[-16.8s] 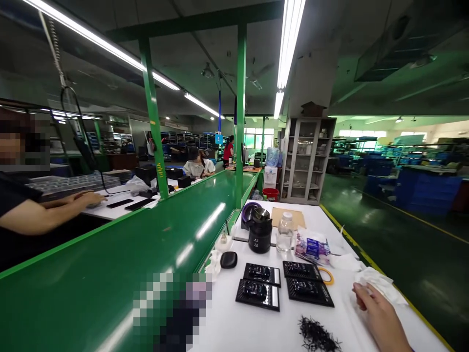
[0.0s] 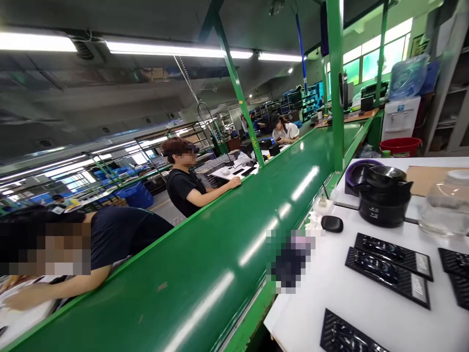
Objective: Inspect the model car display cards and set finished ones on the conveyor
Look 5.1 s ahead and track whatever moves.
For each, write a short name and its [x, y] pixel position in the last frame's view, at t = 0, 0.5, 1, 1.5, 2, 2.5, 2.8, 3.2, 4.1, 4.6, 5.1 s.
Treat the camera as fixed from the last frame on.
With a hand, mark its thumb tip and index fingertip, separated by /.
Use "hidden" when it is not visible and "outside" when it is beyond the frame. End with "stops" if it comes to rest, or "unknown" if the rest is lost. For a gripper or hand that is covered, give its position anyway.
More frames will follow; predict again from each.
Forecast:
black model car display card: hidden hidden hidden hidden hidden hidden hidden hidden [371, 285] [375, 292] [359, 287]
black model car display card: [350, 338] [350, 338] [350, 338] [350, 338] [350, 338] [350, 338] [350, 338] [350, 338] [350, 338] [350, 338] [356, 328]

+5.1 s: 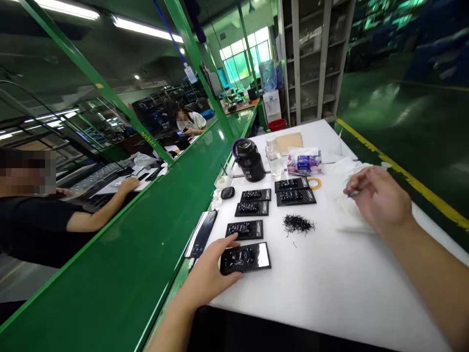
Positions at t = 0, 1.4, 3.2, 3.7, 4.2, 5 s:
black model car display card: [245, 258] [282, 215] hidden [301, 213] [255, 267] [244, 242]
clear plastic syringe: [355, 190] [319, 159] hidden hidden [338, 181] [341, 187]
left hand: [238, 269]/[239, 234] [282, 211]/[261, 180] [287, 210]/[282, 195] [302, 235]/[280, 190] [242, 282]/[249, 246] [243, 245]/[238, 222]
right hand: [371, 168]/[370, 178] [318, 124]/[325, 173] unknown

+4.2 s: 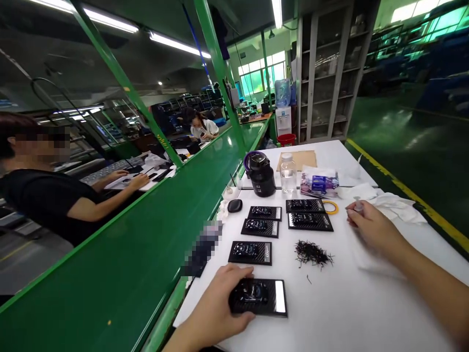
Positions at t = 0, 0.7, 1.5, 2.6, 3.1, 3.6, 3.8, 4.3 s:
black model car display card: [258, 296] [249, 265] stops
tiny black plastic part: hidden hidden hidden [315, 231] [313, 239] [319, 236] [320, 236] [318, 247]
left hand: [243, 316]/[254, 271] [248, 269]/[244, 241] [313, 237]/[314, 229] [309, 235]/[312, 228] [310, 243]/[314, 229] [319, 237]/[317, 241] [318, 237]/[316, 242] [316, 246]/[316, 254]
right hand: [346, 211]/[346, 213] [320, 280]/[315, 283] [311, 279]/[309, 283] [322, 234]/[321, 238] [321, 244]/[323, 252] [324, 236]/[326, 245] [323, 237]/[326, 247] [325, 250]/[329, 260]

